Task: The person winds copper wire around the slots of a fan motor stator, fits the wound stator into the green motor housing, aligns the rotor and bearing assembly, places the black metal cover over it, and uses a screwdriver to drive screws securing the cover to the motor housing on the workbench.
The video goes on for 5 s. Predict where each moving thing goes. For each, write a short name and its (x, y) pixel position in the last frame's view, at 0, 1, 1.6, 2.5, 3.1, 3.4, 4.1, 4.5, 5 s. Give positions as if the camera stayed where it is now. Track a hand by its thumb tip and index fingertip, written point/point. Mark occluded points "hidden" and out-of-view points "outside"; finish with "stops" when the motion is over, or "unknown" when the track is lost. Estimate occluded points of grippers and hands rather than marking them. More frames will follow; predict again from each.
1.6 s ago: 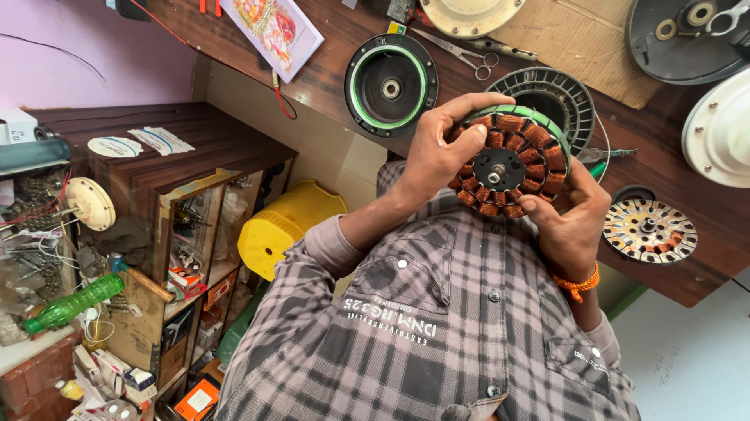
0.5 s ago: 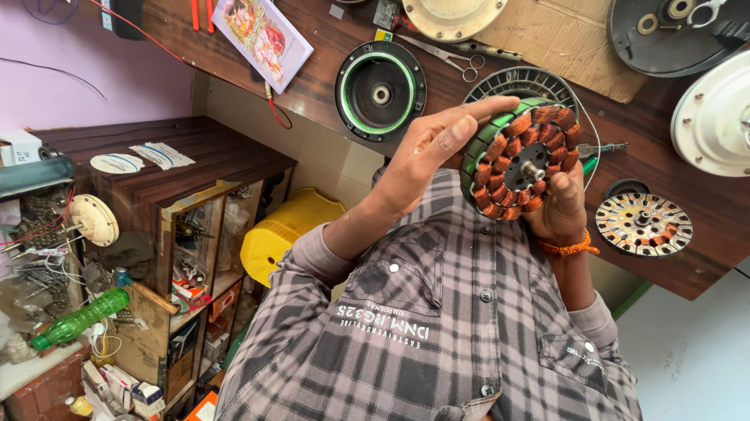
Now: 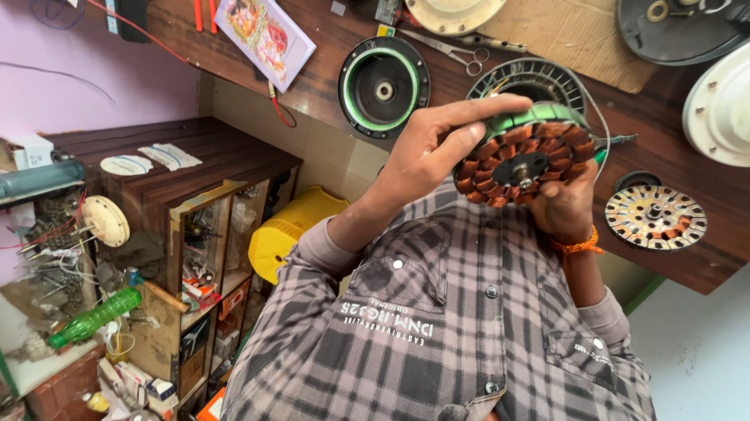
copper-wound stator with green rim: (523, 156) (510, 144) (508, 142) (508, 143) (509, 143) (513, 145) (517, 151) stops
left hand: (477, 131)/(514, 106) (481, 124)/(504, 81) (483, 123)/(504, 80) (483, 120)/(502, 83) (471, 102)/(492, 72) (461, 95)/(498, 89) (460, 98)/(501, 90) (462, 98)/(504, 87) (462, 107)/(501, 94)
right hand: (549, 187)/(543, 126) (539, 173)/(540, 133) (535, 170)/(537, 129) (528, 169)/(537, 124) (531, 170)/(538, 127) (535, 169)/(538, 132) (539, 169)/(540, 128) (536, 170)/(541, 131) (535, 176)/(540, 137)

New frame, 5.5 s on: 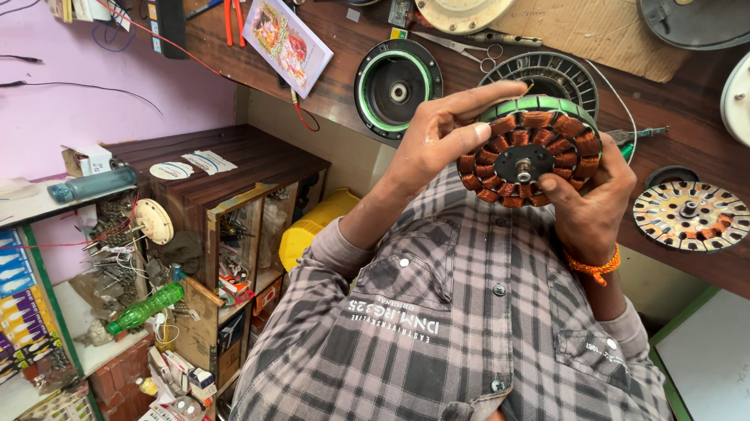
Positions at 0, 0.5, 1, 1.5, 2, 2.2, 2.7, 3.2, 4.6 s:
copper-wound stator with green rim: (529, 152) (528, 155) (528, 156) (517, 158) (500, 166) (501, 165) (503, 186) (491, 185) (483, 172)
left hand: (483, 133)/(515, 84) (482, 143)/(517, 94) (480, 144)/(515, 101) (482, 147)/(509, 108) (467, 155)/(479, 120) (472, 156)/(480, 120) (459, 195)/(467, 145) (452, 188)/(457, 134) (436, 180)/(454, 137)
right hand: (540, 176)/(562, 137) (545, 177)/(558, 140) (534, 181)/(564, 142) (523, 185)/(560, 145) (509, 195)/(534, 151) (513, 188)/(531, 147) (528, 204)/(512, 159) (508, 207)/(514, 159) (496, 192)/(504, 146)

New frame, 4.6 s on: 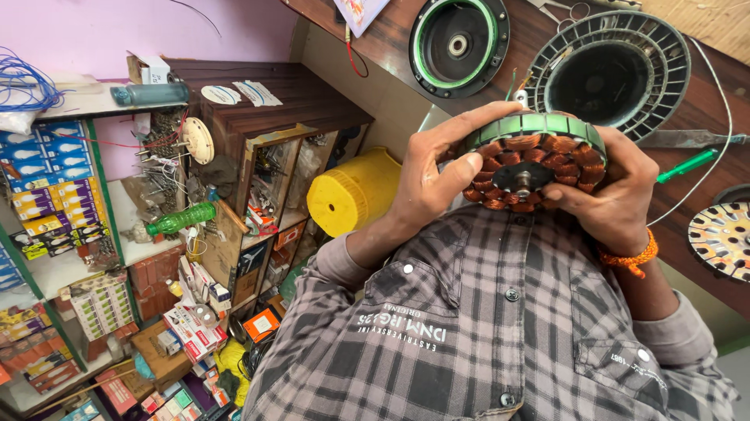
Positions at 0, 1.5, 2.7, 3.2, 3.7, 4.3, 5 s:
copper-wound stator with green rim: (532, 161) (515, 171) (572, 218) (700, 88) outside outside outside
left hand: (473, 161)/(507, 114) (473, 164)/(495, 127) (545, 228)/(576, 210) (556, 171)/(632, 198) (485, 100)/(508, 63) (491, 102)/(514, 64) (505, 95)/(535, 56)
right hand: (542, 187)/(567, 134) (523, 198)/(562, 148) (684, 185)/(590, 128) (722, 83)/(724, 53) outside outside outside

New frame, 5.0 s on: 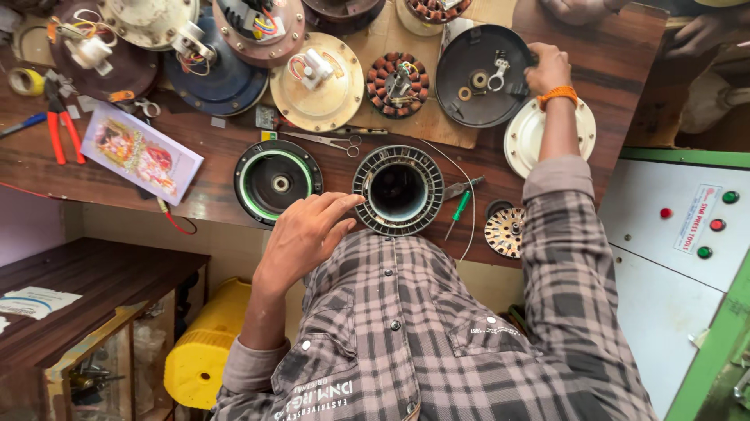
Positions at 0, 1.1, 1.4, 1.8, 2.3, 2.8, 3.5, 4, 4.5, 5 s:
black metal motor cover: (484, 76) (449, 122) (452, 109) (469, 85) (438, 76) (397, 79) (422, 85) (422, 97) (415, 111) (399, 98)
silver ring clamp: (498, 74) (498, 74) (498, 74) (476, 98) (544, 50) hidden hidden hidden hidden hidden
brown flat washer: (464, 94) (464, 94) (464, 94) (464, 94) (464, 94) (464, 94) (426, 110) (402, 121) (409, 129) (414, 135)
left hand: (351, 225)/(358, 198) (413, 87)/(419, 75) (439, 50)/(447, 38) (433, 33)/(438, 15) (370, 44)/(373, 24) (323, 58)/(329, 46) (354, 57)/(357, 40) (366, 74)/(365, 51) (349, 82)/(351, 63) (324, 77)/(323, 63)
right hand: (521, 65)/(520, 39) (504, 138)/(503, 105) (499, 132)/(522, 96) (481, 118)/(473, 77) (524, 82)/(531, 50) (470, 93)/(489, 66) (402, 127)/(385, 114) (397, 135)/(383, 114) (406, 143)/(414, 127) (463, 104)/(468, 96)

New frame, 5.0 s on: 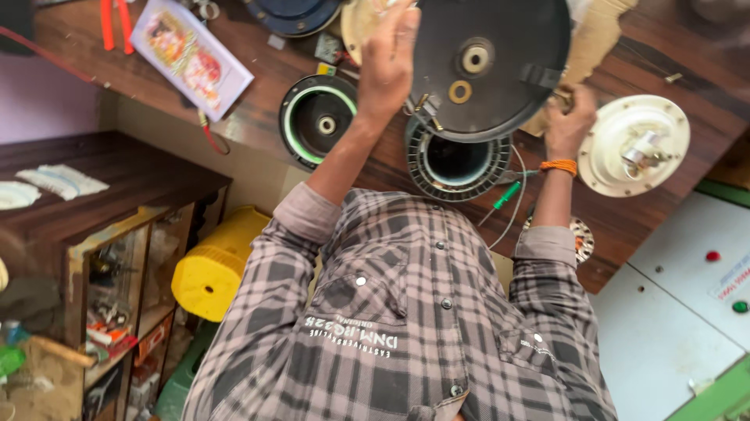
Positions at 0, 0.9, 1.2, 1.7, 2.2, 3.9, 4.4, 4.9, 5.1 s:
black metal motor cover: (483, 58) (464, 79) (472, 73) (476, 69) (384, 88) (632, 192) (520, 181) (456, 163) (456, 163)
left hand: (412, 12)/outside (389, 43)/(391, 51) (394, 36)/(399, 42) (400, 38)/(419, 21) (389, 14)/(442, 6) unknown
right hand: (549, 84)/(559, 75) (587, 105)/(594, 103) (538, 107)/(546, 100) (608, 123)/(589, 90) (426, 126)/(476, 80) (593, 225)/(601, 207) (529, 192)/(529, 168) (564, 133)/(546, 128) (541, 99)/(555, 86)

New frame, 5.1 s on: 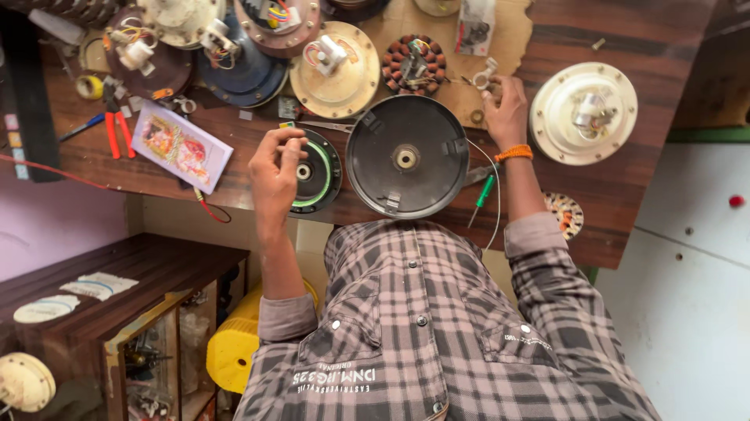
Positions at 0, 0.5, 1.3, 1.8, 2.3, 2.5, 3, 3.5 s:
copper-wound stator with green rim: (414, 67) (416, 65) (401, 10) (380, 48) (475, 118) (470, 131) (442, 151) (444, 178)
left hand: (294, 140)/(300, 132) (419, 61)/(424, 17) outside (342, 20)/outside (462, 111)/(451, 75) (471, 159)/(460, 112) (422, 187)/(424, 151) (426, 213)/(449, 211)
right hand: (483, 90)/(491, 75) (481, 104)/(492, 89) (505, 138)/(512, 125) (467, 92)/(476, 79) (499, 204)/(490, 103) (536, 165)/(494, 110) (515, 142)/(453, 126) (491, 164)/(417, 162)

